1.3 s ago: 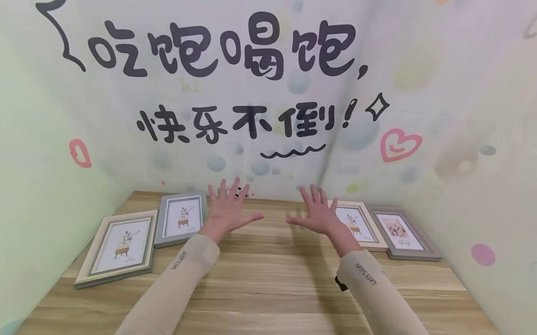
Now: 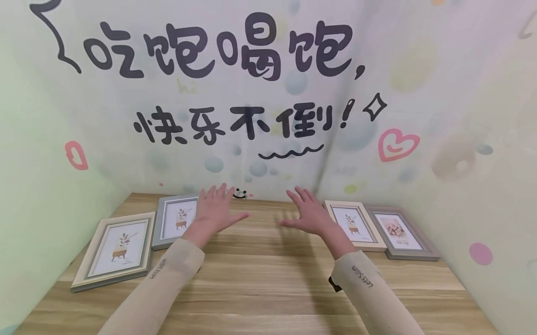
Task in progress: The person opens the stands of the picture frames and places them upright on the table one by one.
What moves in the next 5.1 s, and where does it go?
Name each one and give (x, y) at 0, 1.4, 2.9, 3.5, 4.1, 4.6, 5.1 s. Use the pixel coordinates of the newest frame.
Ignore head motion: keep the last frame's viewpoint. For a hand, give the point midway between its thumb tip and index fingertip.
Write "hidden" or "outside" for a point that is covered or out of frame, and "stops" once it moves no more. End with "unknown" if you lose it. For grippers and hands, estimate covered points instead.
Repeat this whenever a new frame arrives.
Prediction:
left hand: (240, 200) (220, 211) (196, 227) (185, 232) (176, 234) (173, 236) (169, 237)
right hand: (283, 206) (270, 215) (256, 225) (244, 228) (230, 232) (222, 236) (222, 235)

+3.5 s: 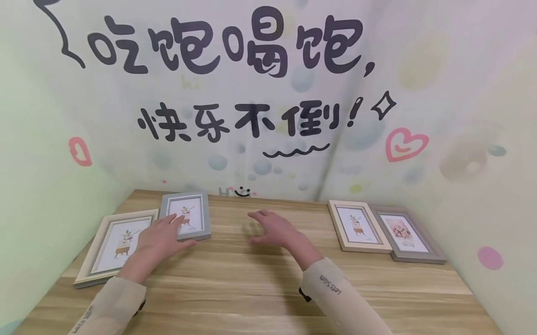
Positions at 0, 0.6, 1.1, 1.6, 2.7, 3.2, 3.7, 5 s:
blue-gray picture frame: (185, 216) (185, 216) (185, 216) (185, 216) (192, 218) (194, 218) (196, 217) (207, 194)
left hand: (188, 230) (180, 232) (176, 234) (172, 235) (181, 240) (181, 238) (174, 235) (182, 219)
right hand: (248, 227) (234, 231) (226, 235) (225, 234) (225, 228) (220, 228) (223, 224) (237, 209)

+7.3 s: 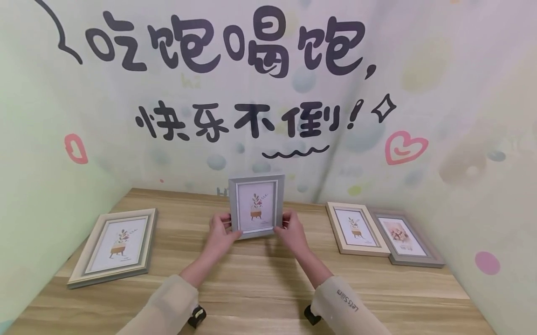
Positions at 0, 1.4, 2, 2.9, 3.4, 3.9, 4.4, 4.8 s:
blue-gray picture frame: (256, 207) (261, 215) (261, 216) (261, 217) (266, 221) (272, 224) (276, 224) (278, 226)
left hand: (235, 224) (234, 220) (234, 221) (236, 225) (245, 234) (254, 242) (261, 246) (262, 232)
right hand: (277, 223) (283, 199) (256, 201) (255, 203) (259, 209) (262, 215) (267, 216) (270, 216)

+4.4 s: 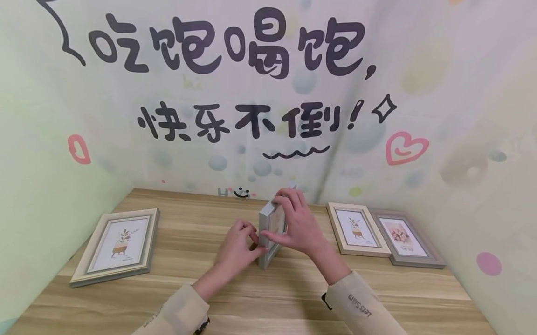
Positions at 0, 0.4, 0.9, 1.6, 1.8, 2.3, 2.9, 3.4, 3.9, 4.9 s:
left hand: (261, 246) (262, 232) (269, 228) (274, 226) (274, 225) (271, 222) (268, 223) (261, 240) (258, 245) (263, 244)
right hand: (267, 216) (271, 216) (274, 216) (278, 218) (279, 218) (278, 218) (278, 218) (276, 218) (271, 215) (272, 213)

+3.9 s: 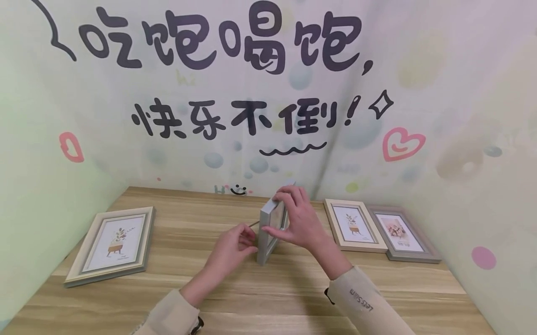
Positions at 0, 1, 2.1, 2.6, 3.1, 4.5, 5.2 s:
blue-gray picture frame: (275, 222) (276, 222) (277, 219) (278, 216) (274, 197) stops
left hand: (255, 243) (260, 242) (264, 245) (268, 243) (253, 204) (250, 199) (240, 201)
right hand: (268, 213) (269, 210) (292, 207) (293, 207) (294, 198) (292, 196) (286, 198)

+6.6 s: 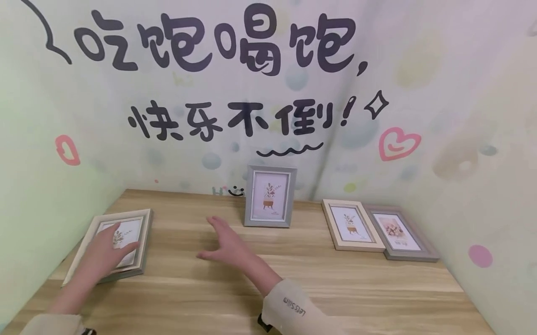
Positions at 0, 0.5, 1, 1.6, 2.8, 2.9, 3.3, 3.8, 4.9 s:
cream picture frame with gray sides: (112, 245) (112, 245) (116, 244) (126, 243) (168, 189) (176, 187) (204, 192) (225, 204) (242, 220)
left hand: (128, 231) (104, 248) (103, 256) unknown
right hand: (201, 234) (170, 248) (155, 260) (147, 259) (203, 208) (208, 207) (229, 212) (251, 213) (266, 203)

